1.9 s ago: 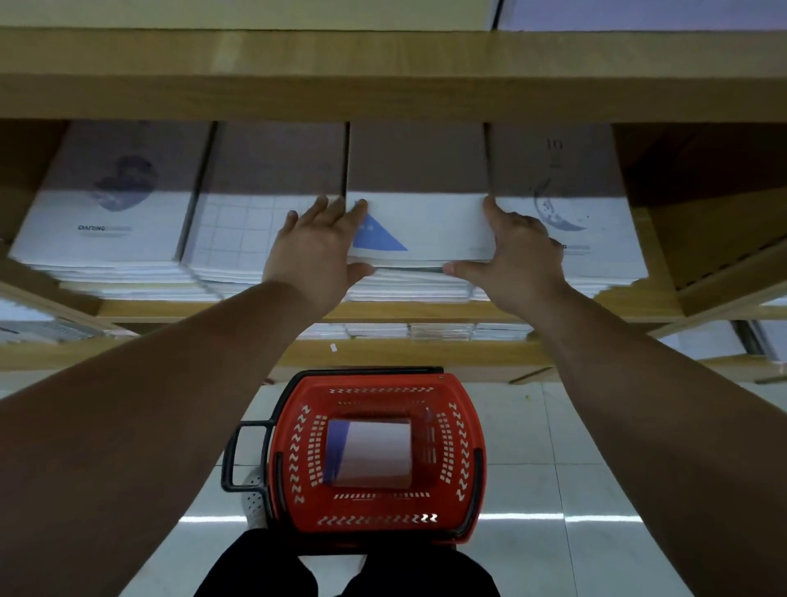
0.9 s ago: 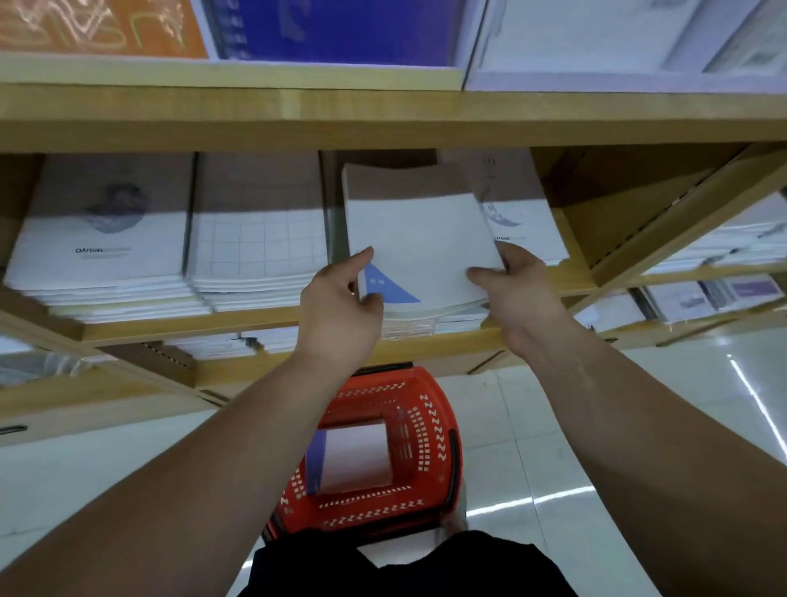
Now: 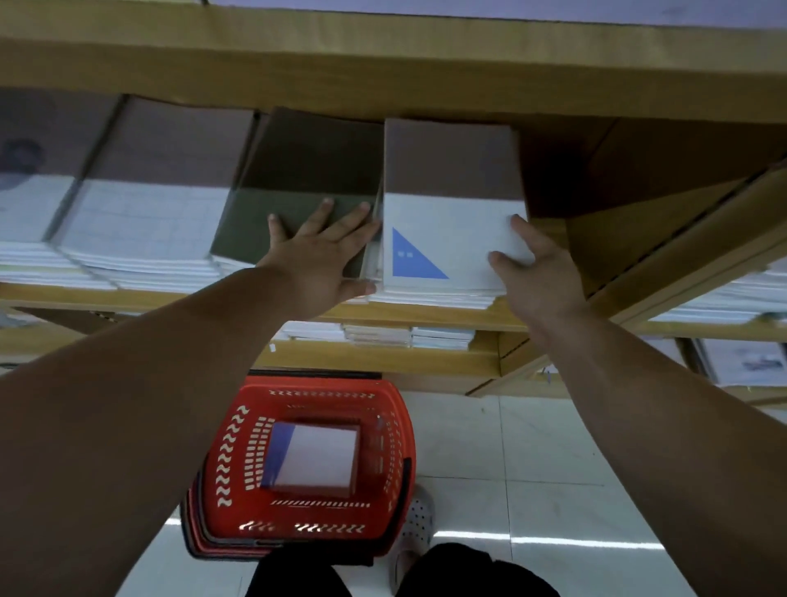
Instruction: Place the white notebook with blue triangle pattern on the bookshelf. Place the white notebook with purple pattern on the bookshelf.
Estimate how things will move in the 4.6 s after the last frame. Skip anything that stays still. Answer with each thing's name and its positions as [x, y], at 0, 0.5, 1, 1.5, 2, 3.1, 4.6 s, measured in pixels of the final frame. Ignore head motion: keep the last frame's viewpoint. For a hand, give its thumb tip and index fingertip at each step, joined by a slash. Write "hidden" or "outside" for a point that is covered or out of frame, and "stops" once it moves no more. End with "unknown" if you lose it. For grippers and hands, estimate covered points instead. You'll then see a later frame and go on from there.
white notebook with blue triangle: [453, 207] [451, 195] [446, 192] [444, 193] [438, 202] stops
left hand: [377, 281]/[375, 209] [392, 290]/[380, 195] [407, 276]/[394, 188] [416, 270]/[393, 183] [232, 481]/[182, 430] [305, 458]/[278, 471] [305, 461]/[294, 472]
right hand: [496, 246]/[520, 212] [486, 224]/[517, 201] [478, 204]/[489, 195] [480, 196]/[495, 195] [347, 391]/[381, 359] [319, 449]/[310, 431] [324, 439]/[316, 407]

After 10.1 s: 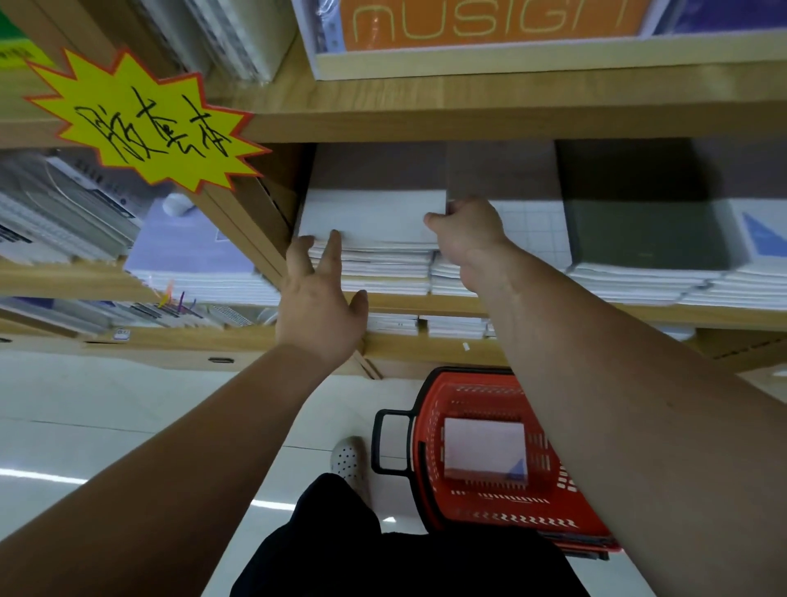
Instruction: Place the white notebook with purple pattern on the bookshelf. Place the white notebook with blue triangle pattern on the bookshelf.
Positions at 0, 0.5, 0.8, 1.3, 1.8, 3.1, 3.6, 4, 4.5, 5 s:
white notebook with purple band: [374, 197] [541, 202] [509, 204] [516, 203] stops
gray-purple notebook: hidden [386, 198] [386, 198] [378, 198] [435, 198] [638, 196] [630, 199] [619, 205] stops
left hand: [362, 291]/[333, 231] [444, 289]/[426, 221] [421, 283]/[403, 207] [402, 252]/[400, 196] [453, 264]/[454, 219] [607, 264]/[607, 206] [605, 263]/[611, 212] [609, 265]/[608, 209] [622, 437]/[555, 389] [557, 489]/[504, 471]
right hand: [427, 215]/[429, 220] [610, 220]/[614, 211] [567, 219]/[561, 219] [471, 213]/[488, 199] [493, 227]/[489, 203] [687, 259]/[698, 209] [684, 264]/[699, 208] [688, 287]/[700, 216] [682, 389]/[640, 323] [568, 455]/[528, 423]

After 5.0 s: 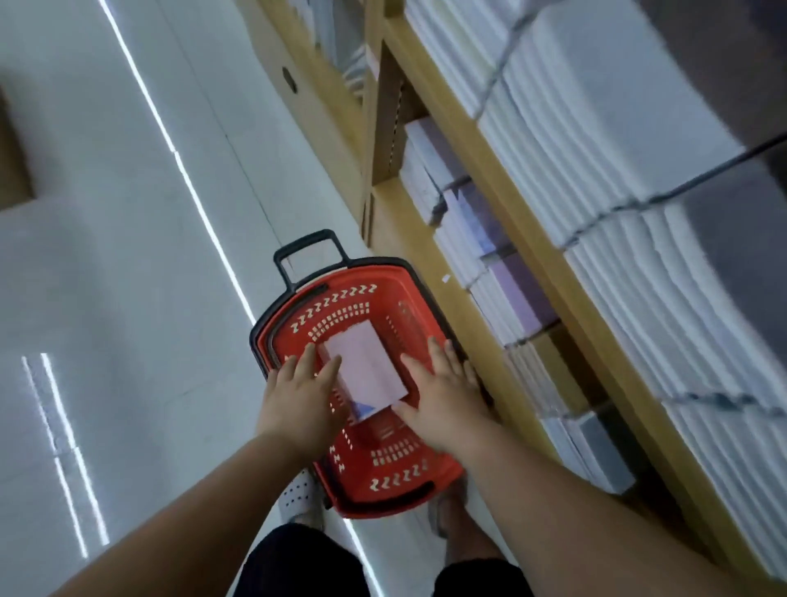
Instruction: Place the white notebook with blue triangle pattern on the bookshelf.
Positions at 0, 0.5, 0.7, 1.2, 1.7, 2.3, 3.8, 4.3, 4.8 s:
white notebook with blue triangle: [363, 370] [363, 370] [363, 370] [358, 365] [363, 365] [372, 361] [390, 202] [436, 75] outside
left hand: [354, 404]/[339, 345] [360, 379]/[352, 355] [358, 377]/[350, 352] [362, 367]/[338, 369] [352, 370]/[331, 362] [355, 369]/[330, 338] [289, 150]/[376, 6] [295, 25]/outside outside
right hand: [396, 398]/[404, 346] [376, 389]/[379, 357] [376, 382]/[377, 353] [376, 377]/[376, 348] [383, 363]/[379, 340] [395, 357]/[400, 333] [488, 263]/[582, 202] [520, 207]/[663, 115] outside

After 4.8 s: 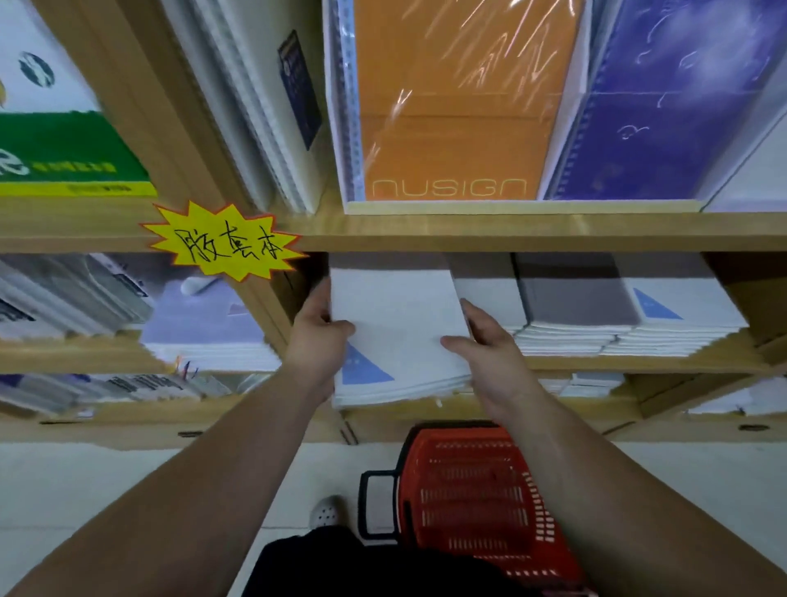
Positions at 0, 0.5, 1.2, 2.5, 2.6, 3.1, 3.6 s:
white notebook with blue triangle: [398, 320] [381, 323] [371, 297] [482, 285] [471, 283] [463, 290] [473, 284]
left hand: [347, 336]/[349, 279] [363, 339]/[325, 286] [349, 348]/[323, 304] [434, 335]/[429, 289] [420, 330]/[420, 291] [423, 316]/[425, 275] [433, 342]/[413, 284]
right hand: [443, 348]/[446, 308] [415, 345]/[445, 308] [402, 320]/[432, 284] [517, 296]/[525, 280] [505, 290]/[518, 282] [449, 322]/[465, 270] [471, 329]/[494, 277]

